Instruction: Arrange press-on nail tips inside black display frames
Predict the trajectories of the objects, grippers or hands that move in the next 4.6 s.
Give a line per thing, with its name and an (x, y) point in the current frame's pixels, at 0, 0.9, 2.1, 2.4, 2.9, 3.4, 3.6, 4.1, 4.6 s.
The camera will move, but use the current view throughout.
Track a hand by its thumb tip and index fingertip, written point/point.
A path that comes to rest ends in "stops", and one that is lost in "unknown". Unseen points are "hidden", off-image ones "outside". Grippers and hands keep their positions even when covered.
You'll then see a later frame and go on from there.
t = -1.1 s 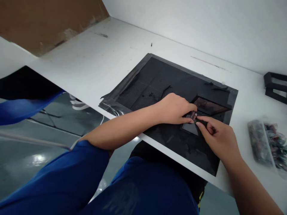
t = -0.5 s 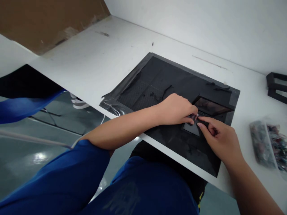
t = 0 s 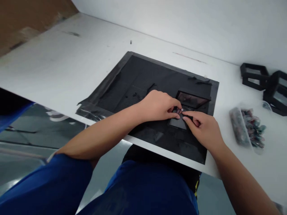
mauve nail tip: hidden hidden hidden (258, 119) (215, 122) (190, 114) stops
left hand: (178, 116)/(178, 110) (183, 119)/(180, 111) (183, 117)/(182, 112) (184, 118)/(183, 113) (184, 119)/(185, 117) (185, 119)/(183, 112) (179, 119)/(181, 114) (176, 113)/(181, 112) (177, 114)/(182, 111)
right hand: (186, 118)/(183, 114) outside (255, 114)/(252, 112) (267, 121)/(265, 116) (220, 127)/(222, 122) (196, 119)/(191, 115) (194, 120)/(188, 115) (195, 120)/(191, 114) (192, 121)/(193, 119)

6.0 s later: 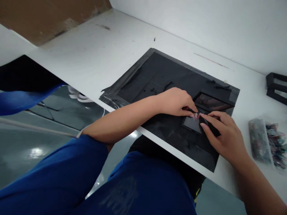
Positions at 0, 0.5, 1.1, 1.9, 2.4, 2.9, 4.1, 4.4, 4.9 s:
left hand: (192, 114)/(197, 114) (194, 114)/(197, 114) (194, 115)/(196, 113) (194, 115)/(198, 112) (195, 115)/(198, 114) (195, 116)/(194, 117) (189, 114)/(192, 109) stops
right hand: (204, 125)/(202, 115) (205, 126)/(202, 117) (202, 127)/(198, 116) (203, 128)/(202, 117) (201, 129)/(200, 116) (201, 129)/(200, 116) (202, 128)/(203, 115) (201, 129)/(202, 117) (200, 130)/(200, 117)

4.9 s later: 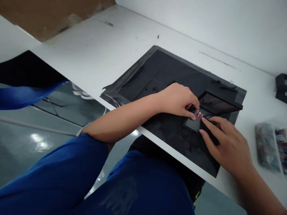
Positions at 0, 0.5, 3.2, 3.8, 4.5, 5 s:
left hand: (194, 117)/(196, 111) (194, 118)/(196, 111) (205, 122)/(202, 120) (205, 123)/(203, 120) (204, 123)/(200, 118) (205, 116)/(202, 114)
right hand: (203, 133)/(204, 119) (203, 132)/(203, 119) (284, 149)/(286, 145) (274, 150)/(275, 148) (285, 146)/outside unknown

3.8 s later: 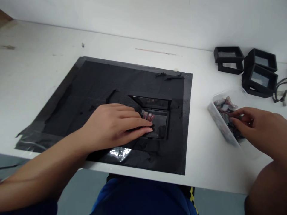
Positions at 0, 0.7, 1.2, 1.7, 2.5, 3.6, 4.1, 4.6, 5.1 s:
dark red nail tip: hidden (238, 107) hidden hidden (161, 126) (157, 128) (162, 135) (160, 133) (159, 135)
left hand: (150, 130)/(148, 126) (149, 130)/(147, 124) (146, 122)/(146, 120) (130, 114)/(127, 118) (136, 127)/(130, 125) (139, 126)/(136, 124) (138, 124)/(137, 124) (141, 124)/(138, 124) (142, 122)/(140, 122)
right hand: (232, 121)/(234, 118) (235, 115)/(240, 108) unknown

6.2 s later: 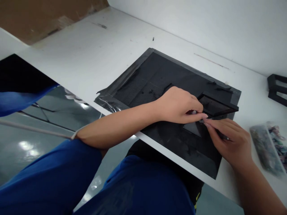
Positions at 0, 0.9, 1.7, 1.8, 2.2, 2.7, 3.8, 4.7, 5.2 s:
pale pink nail tip: hidden hidden hidden hidden hidden hidden outside outside (250, 142)
left hand: (208, 117)/(194, 116) (207, 117)/(194, 115) (205, 117)/(196, 116) (205, 117)/(196, 116) (204, 117)/(197, 116) (205, 122)/(198, 120) (203, 123)/(200, 120) (202, 121)/(198, 119) (209, 118)/(202, 117)
right hand: (209, 128)/(203, 123) (208, 123)/(205, 119) (209, 125)/(208, 117) (208, 125)/(207, 117) (218, 132)/(217, 124) outside outside outside (254, 142)/(260, 134)

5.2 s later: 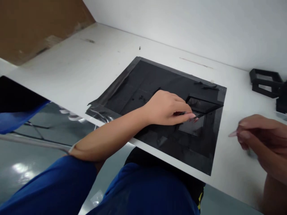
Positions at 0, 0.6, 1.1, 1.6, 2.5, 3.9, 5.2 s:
clear plastic tub of nail tips: (265, 140) (265, 140) (265, 140) (265, 140) (265, 140) (260, 149) (236, 155)
pale pink nail tip: (233, 134) (201, 122) (200, 121) (200, 121) (198, 119) hidden hidden
left hand: (194, 117)/(189, 117) (188, 123)/(187, 117) (184, 120)/(185, 115) (184, 119)/(186, 112) (185, 120)/(187, 113) (204, 130)/(203, 126) (234, 158)/(215, 148)
right hand: (237, 134)/(239, 126) (203, 120)/(202, 115) (202, 124)/(200, 119) (202, 127)/(202, 118) (197, 124)/(200, 117) (276, 125)/(271, 123) (247, 129)/(242, 126)

